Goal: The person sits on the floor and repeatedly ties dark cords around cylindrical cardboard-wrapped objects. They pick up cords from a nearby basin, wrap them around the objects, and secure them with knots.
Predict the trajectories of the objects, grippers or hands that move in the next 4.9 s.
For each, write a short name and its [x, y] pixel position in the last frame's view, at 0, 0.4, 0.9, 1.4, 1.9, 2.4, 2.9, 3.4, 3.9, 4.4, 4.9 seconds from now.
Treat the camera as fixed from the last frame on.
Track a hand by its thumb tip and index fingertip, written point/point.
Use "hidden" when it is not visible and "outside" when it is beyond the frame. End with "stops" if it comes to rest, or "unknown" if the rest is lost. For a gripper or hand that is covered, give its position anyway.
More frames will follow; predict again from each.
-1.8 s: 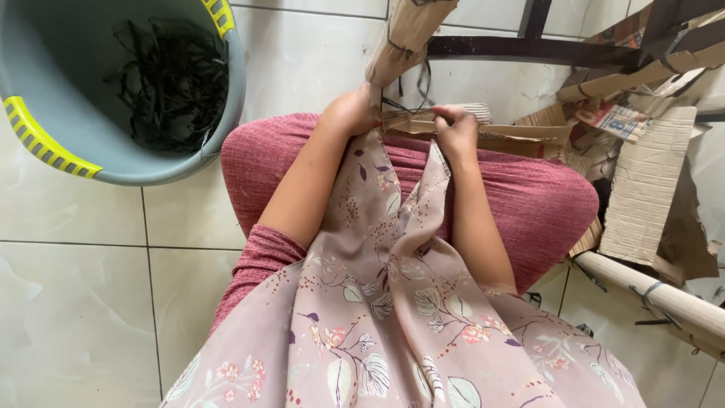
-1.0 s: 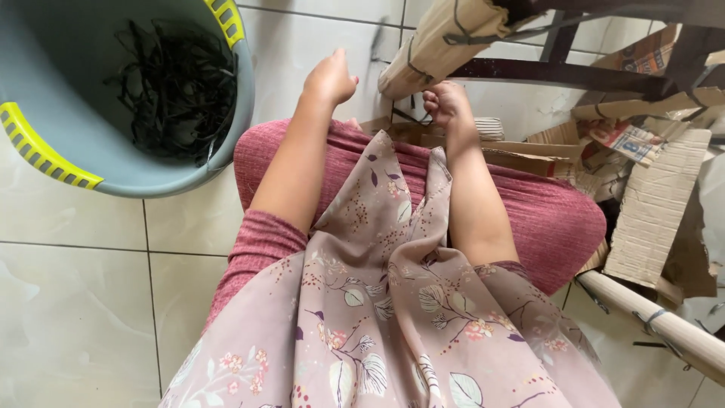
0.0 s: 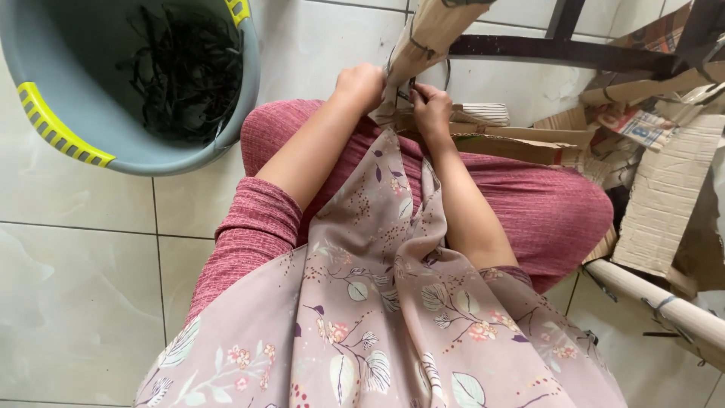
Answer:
dark cord: [403, 84] [409, 82] [415, 89] [416, 79] [401, 85] [391, 77] [396, 72] [392, 73] [386, 68] [391, 73] [397, 75]
left hand: [378, 94]/[378, 90] [402, 105]/[404, 103] [398, 96]/[403, 100] [388, 91]/[408, 90] [397, 84]/[408, 81] [388, 79]/[399, 76] [392, 70]/[388, 76] [388, 80]/[390, 80] [382, 65]/[376, 68] [372, 49]/[370, 48] [390, 68]/[390, 68]
right hand: [411, 92]/[411, 83] [416, 95]/[410, 91] [422, 113]/[419, 107] [419, 113]/[412, 110] [406, 94]/[405, 82] [399, 86]/[394, 83] [399, 86]/[397, 87] [397, 87]/[392, 84] [394, 87]/[396, 82] [413, 90]/[409, 89] [405, 93]/[403, 92]

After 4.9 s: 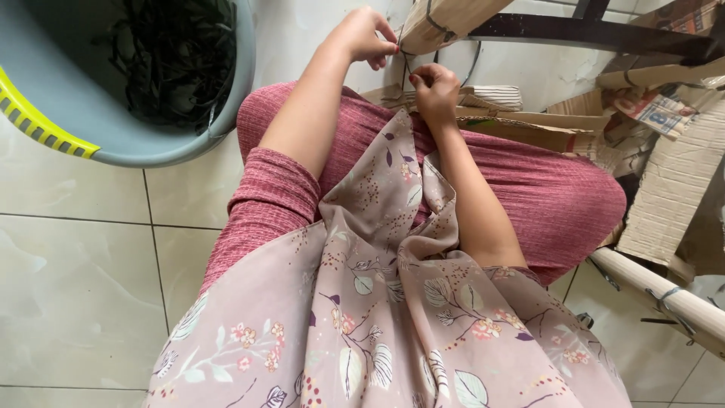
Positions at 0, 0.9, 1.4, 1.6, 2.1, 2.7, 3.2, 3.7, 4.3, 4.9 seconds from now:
left hand: [397, 49]/[397, 49] [402, 54]/[396, 50] [396, 58]/[394, 58] [397, 54]/[395, 55] [395, 59]/[394, 54] [390, 56]/[398, 54] [392, 52]/[393, 52] [393, 53]/[393, 53] [393, 36]/[392, 52] [394, 30]/[396, 37]
right hand: [412, 76]/[410, 76] [380, 74]/[385, 69] [391, 66]/[394, 65] [401, 61]/[399, 55] [399, 56]/[399, 49] [397, 55]/[399, 59] [395, 54]/[398, 56] [399, 53]/[399, 66] [396, 65]/[398, 77] [396, 81]/[391, 80]

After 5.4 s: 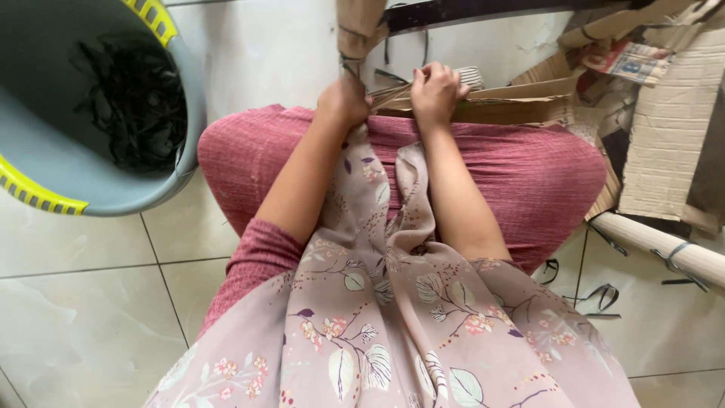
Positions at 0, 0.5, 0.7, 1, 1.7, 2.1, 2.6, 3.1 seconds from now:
dark cord: [426, 46] [426, 46] [496, 63] [515, 107] [472, 93] [474, 115] [504, 99] [499, 108]
long folded brown cardboard strip: [481, 107] [481, 107] [481, 107] [474, 128] [517, 80] [519, 67] [506, 64] [495, 80]
left hand: [372, 99]/[360, 99] [402, 121]/[410, 122] [415, 154]/[428, 142] [419, 160]/[419, 158] [406, 96]/[428, 96] [419, 89]/[426, 99] [437, 108]/[395, 51] [423, 163]/[404, 176]
right hand: [419, 70]/[421, 75] [449, 56]/[453, 63] [507, 84]/[505, 81] [544, 149]/[548, 143] [564, 129]/[583, 61] [540, 103]/[550, 49] [537, 88]/[561, 54] [525, 102]/[541, 62]

